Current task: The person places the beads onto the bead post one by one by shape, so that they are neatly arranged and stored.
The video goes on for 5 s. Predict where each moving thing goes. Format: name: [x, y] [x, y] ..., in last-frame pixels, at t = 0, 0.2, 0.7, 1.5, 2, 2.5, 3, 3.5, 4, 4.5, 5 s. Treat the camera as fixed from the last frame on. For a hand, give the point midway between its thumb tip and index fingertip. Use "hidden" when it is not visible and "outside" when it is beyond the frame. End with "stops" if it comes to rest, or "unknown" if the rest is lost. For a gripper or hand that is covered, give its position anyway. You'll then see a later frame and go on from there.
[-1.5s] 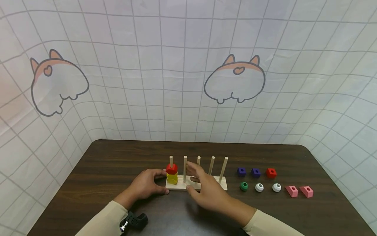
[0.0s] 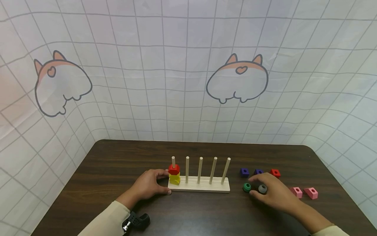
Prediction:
green round bead: [247, 187] [247, 187] [246, 187] [245, 162] [238, 156] [231, 153] [220, 153] [211, 153] [202, 152] [195, 154] [189, 153]
right hand: [246, 184] [245, 185] [243, 184] [243, 162] [237, 156] [230, 153] [220, 153] [211, 153] [202, 153] [195, 154] [189, 153]

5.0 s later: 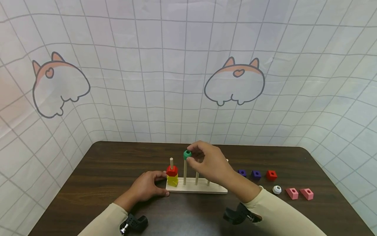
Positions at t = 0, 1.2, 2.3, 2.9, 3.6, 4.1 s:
green round bead: [187, 155] [185, 165] [185, 177] [185, 182] stops
right hand: [188, 155] [186, 163] [186, 172] [187, 175] [199, 181] [227, 183]

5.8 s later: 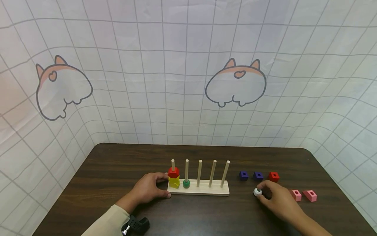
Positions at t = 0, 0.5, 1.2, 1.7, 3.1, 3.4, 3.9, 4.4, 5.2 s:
white round bead: [257, 192] [248, 182] [240, 165] [236, 157] [216, 156] [211, 157] [204, 157] [196, 158] [188, 158]
right hand: [254, 190] [245, 180] [238, 164] [234, 157] [215, 157] [210, 157] [203, 157] [196, 158] [187, 158]

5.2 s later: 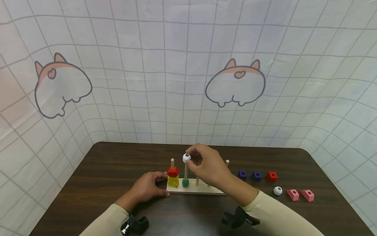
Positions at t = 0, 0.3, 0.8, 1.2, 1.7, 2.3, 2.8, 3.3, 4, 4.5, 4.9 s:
white round bead: [187, 158] [187, 162] [186, 168] [186, 175] [186, 178] stops
white round bead: [278, 191] [278, 191] [278, 191] [278, 191] [278, 191] [278, 191] [278, 191] [278, 191] [277, 191] [270, 190] [260, 188]
right hand: [186, 157] [186, 160] [188, 162] [188, 167] [188, 170] [200, 175] [228, 185] [257, 181] [272, 187] [265, 189] [255, 186]

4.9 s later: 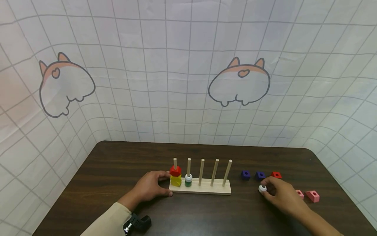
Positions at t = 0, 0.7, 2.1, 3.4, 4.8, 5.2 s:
white round bead: [263, 189] [249, 174] [236, 158] [211, 156] [191, 154] [189, 156]
right hand: [258, 187] [246, 173] [234, 158] [210, 157] [190, 154] [187, 156]

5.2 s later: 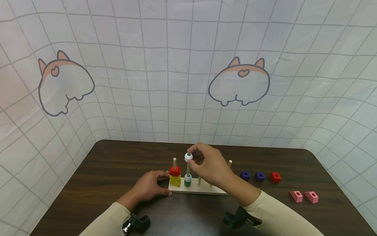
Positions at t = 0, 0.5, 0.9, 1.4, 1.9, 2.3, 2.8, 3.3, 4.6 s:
white round bead: [188, 157] [189, 162] [188, 166] [188, 171] stops
right hand: [188, 157] [188, 160] [187, 163] [189, 165] [189, 168] [194, 171] [208, 183] [234, 180] [242, 172]

